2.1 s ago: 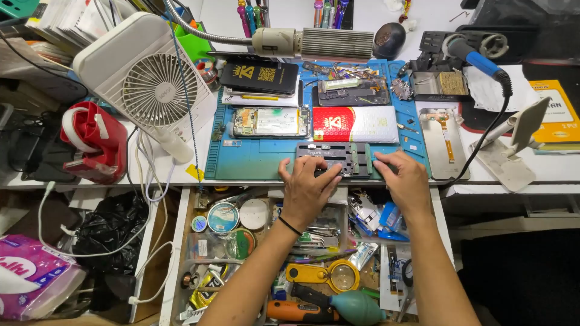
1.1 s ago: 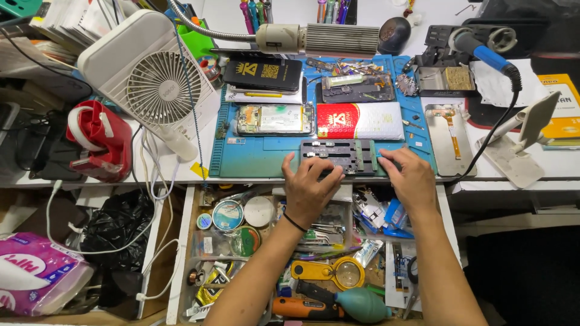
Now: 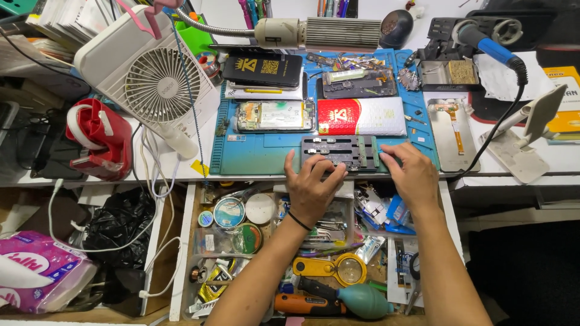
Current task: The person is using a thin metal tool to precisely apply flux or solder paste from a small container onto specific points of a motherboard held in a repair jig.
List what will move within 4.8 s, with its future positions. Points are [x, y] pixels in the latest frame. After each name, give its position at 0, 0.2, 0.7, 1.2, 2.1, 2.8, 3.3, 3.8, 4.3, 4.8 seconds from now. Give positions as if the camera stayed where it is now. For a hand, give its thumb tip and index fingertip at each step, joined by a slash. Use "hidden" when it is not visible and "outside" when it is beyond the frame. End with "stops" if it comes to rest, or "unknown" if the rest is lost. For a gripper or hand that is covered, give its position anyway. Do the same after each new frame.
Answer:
left hand: [344, 170]/[343, 168] [344, 170]/[343, 167] [344, 171]/[344, 167] [344, 170]/[345, 167] [344, 172]/[343, 171] [348, 171]/[352, 168] [350, 170]/[352, 169] [350, 170]/[353, 167] [348, 170]/[338, 133] [349, 171]/[349, 138]

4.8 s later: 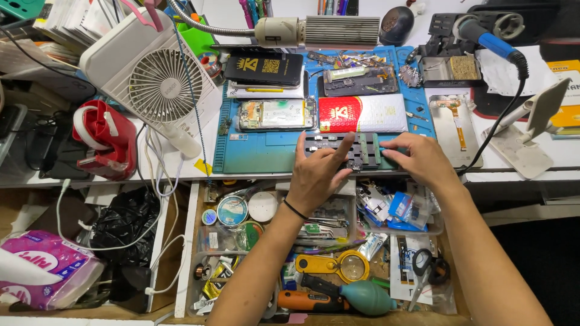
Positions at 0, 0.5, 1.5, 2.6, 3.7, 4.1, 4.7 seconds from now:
left hand: [350, 168]/[349, 136] [352, 169]/[354, 165] [351, 168]/[352, 169] [347, 168]/[348, 135] [334, 160]/[328, 137] [320, 170]/[311, 151] [316, 167]/[308, 155]

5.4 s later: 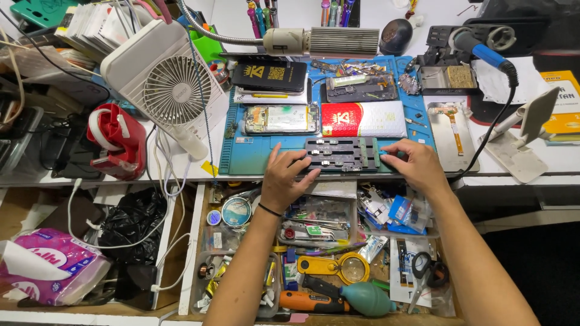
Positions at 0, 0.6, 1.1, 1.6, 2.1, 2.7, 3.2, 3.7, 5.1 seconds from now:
left hand: [319, 172]/[311, 163] [320, 171]/[311, 163] [319, 171]/[311, 162] [319, 171]/[311, 162] [331, 176]/[326, 157] [349, 171]/[351, 170] [350, 170]/[352, 171] [365, 168]/[365, 165] [373, 179]/[373, 183]

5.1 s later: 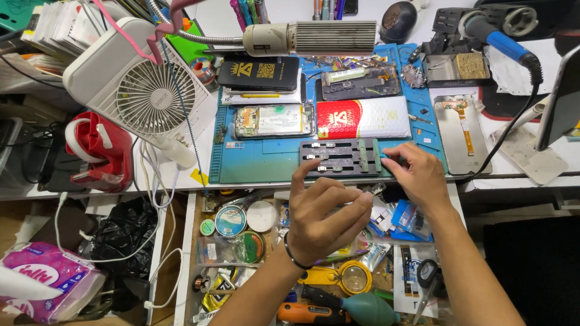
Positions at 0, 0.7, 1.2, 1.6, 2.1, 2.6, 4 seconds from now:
left hand: [371, 198]/[371, 203] [366, 192]/[368, 196] [364, 189]/[363, 186] [361, 185]/[357, 180] [364, 181]/[363, 171] [358, 184]/[366, 182] [360, 187]/[366, 185]

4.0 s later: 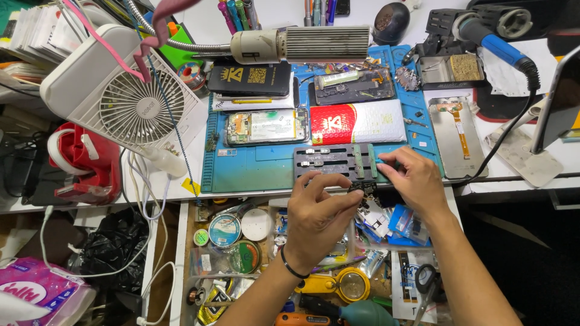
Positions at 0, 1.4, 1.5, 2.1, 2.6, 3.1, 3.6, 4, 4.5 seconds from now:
small dark circuit board: [363, 187] [364, 192] [364, 192] [364, 187] [360, 183] [352, 179] [364, 196] [365, 197] [368, 200]
left hand: [356, 197]/[362, 196] [358, 199]/[339, 160] [360, 201]/[349, 169] [360, 193]/[355, 181] [358, 191]/[354, 181] [354, 193]/[349, 177] [364, 203]/[355, 214] [365, 204]/[354, 212] [370, 208]/[356, 216]

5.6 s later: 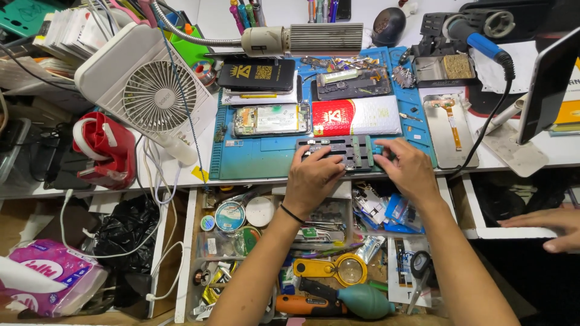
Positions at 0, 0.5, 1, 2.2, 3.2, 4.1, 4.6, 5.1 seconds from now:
left hand: [344, 172]/[344, 171] [345, 172]/[345, 172] [345, 173]/[345, 172] [341, 175]/[343, 169] [340, 174]/[345, 170] [340, 172]/[336, 158] [340, 174]/[332, 156] [338, 175]/[331, 155]

